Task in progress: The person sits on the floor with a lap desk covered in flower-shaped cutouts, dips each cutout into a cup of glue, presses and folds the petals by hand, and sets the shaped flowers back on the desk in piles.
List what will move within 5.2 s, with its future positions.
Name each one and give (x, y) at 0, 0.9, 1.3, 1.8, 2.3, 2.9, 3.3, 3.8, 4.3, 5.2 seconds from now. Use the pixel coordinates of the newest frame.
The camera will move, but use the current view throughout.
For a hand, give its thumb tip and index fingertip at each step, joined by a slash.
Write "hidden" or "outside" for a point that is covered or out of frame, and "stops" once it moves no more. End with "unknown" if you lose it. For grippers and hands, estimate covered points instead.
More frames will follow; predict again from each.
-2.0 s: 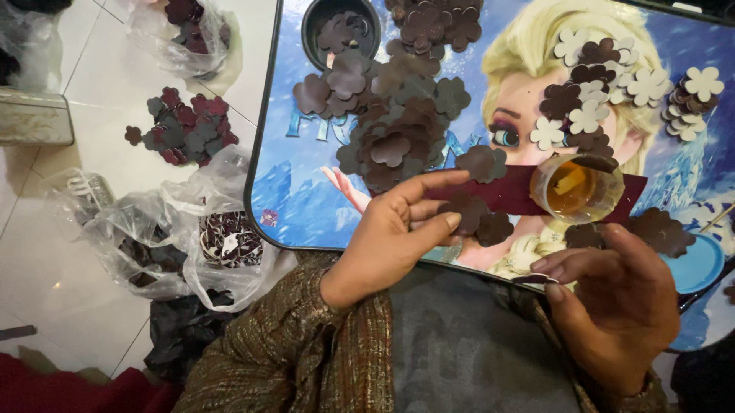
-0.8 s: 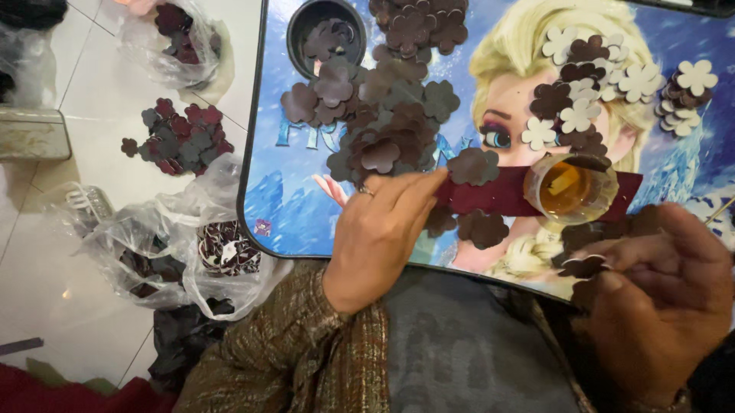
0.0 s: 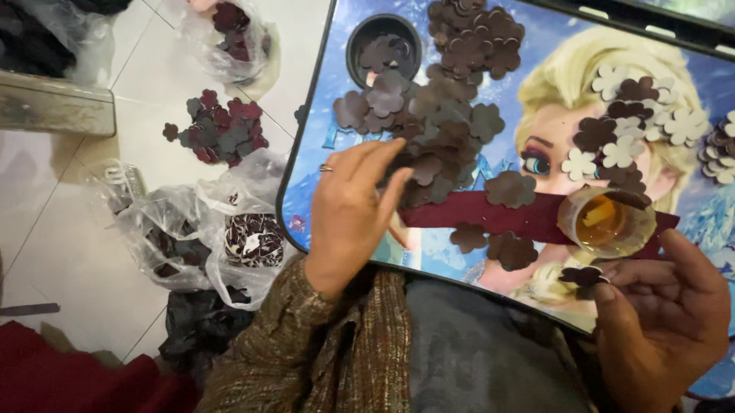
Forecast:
small brown flower cutout: (583, 276) (509, 281) (517, 264) (517, 250) (515, 246) (504, 240) (513, 248) stops
dark brown flower cutout: (399, 161) (497, 261) (508, 258) (511, 251) (512, 243) (504, 237) (513, 243) stops
left hand: (405, 172)/(398, 141) (486, 249)/(487, 247) (488, 239)/(504, 202) (490, 238)/(507, 198) (492, 240)/(503, 192) (489, 245)/(492, 185) (499, 251)/(497, 187) (499, 254)/(496, 188) (500, 254)/(494, 185) (496, 268)/(496, 189)
right hand: (600, 284)/(667, 248) (530, 286)/(556, 211) (539, 273)/(566, 209) (540, 261)/(567, 202) (536, 255)/(566, 197) (549, 254)/(585, 197) (534, 257)/(567, 199) stops

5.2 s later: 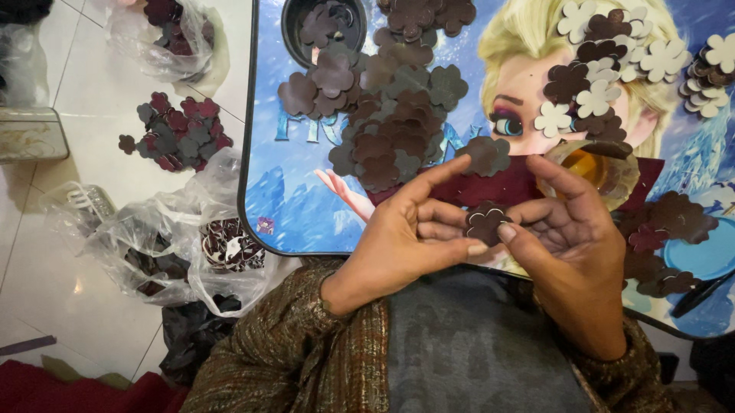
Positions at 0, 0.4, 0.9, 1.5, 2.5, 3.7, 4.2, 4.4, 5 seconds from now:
small brown flower cutout: (487, 225) (482, 221) (475, 220) (475, 222) (476, 237) (492, 252) (419, 90) outside hidden
dark brown flower cutout: (486, 220) (481, 217) (475, 217) (475, 219) (475, 233) (492, 249) (419, 89) outside hidden
left hand: (471, 248)/(463, 160) (468, 227)/(454, 154) (463, 225)/(451, 154) (464, 228)/(453, 154) (453, 243)/(462, 181) (484, 242)/(487, 181) (464, 178)/(458, 117) (430, 19)/outside (425, 29)/outside
right hand: (507, 230)/(536, 161) (534, 218)/(561, 157) (517, 227)/(536, 164) (507, 228)/(530, 160) (486, 245)/(522, 153) (477, 264)/(527, 175) (504, 287)/(597, 193) (532, 290)/(637, 208) (661, 230)/outside

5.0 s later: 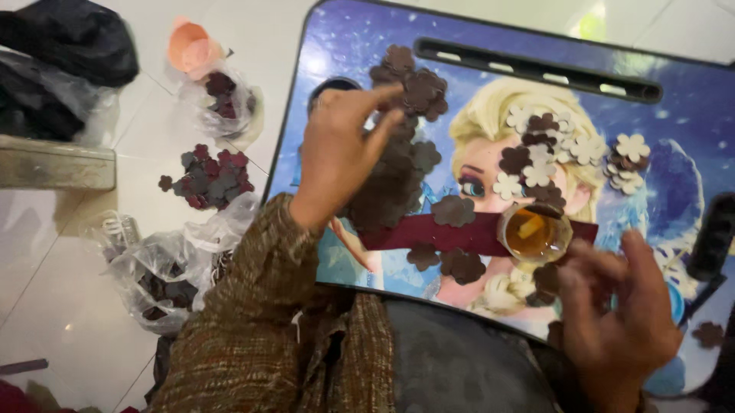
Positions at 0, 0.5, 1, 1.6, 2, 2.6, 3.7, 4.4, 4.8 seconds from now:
small flower cutout, white on one side and brown on the other: (508, 186) (508, 186) (510, 182) (464, 188) (467, 226) (486, 262) (483, 266) (477, 280) (470, 286)
left hand: (395, 118)/(394, 86) (495, 188)/(502, 168) (501, 192)/(508, 181) (463, 184)/(462, 180) (463, 221)/(468, 210) (467, 255)/(481, 218) (464, 255)/(477, 208) (454, 263)/(475, 223) (447, 268)/(470, 243)
right hand: (564, 266)/(626, 231) (579, 232)/(604, 199) (507, 254)/(543, 228) (522, 261)/(552, 242) (506, 277)/(532, 265) (515, 280)/(501, 264) (508, 277)/(487, 263) (489, 279)/(504, 261) (477, 287)/(509, 253)

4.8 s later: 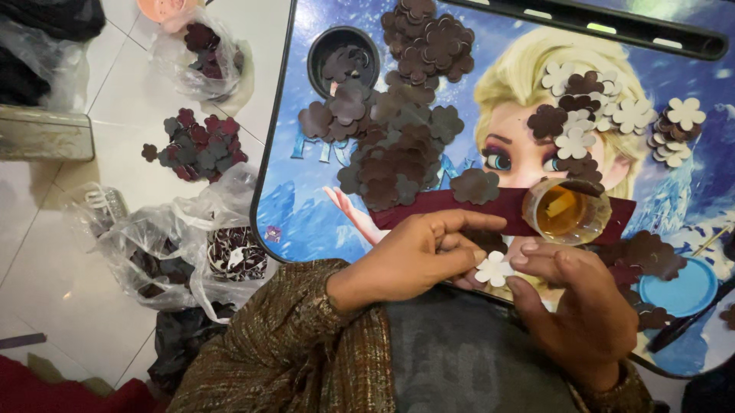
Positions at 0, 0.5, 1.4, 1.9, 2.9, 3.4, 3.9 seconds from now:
small flower cutout, white on one side and brown on the other: (495, 270) (495, 270) (478, 264) (477, 266) (493, 266) (480, 271) (481, 267)
dark brown flower cutout: hidden hidden (380, 179) (381, 197) (482, 262) stops
left hand: (478, 255)/(502, 226) (438, 240)/(441, 219) (368, 207)/(361, 198) (389, 230)/(389, 222) (459, 233)/(480, 206) (457, 238)/(478, 209) (470, 270)/(469, 203)
right hand: (511, 276)/(563, 244) (516, 277)/(563, 242) (497, 273)/(542, 230) (499, 275)/(540, 233) (515, 266)/(552, 197) (499, 273)/(528, 198) (494, 272)/(526, 200)

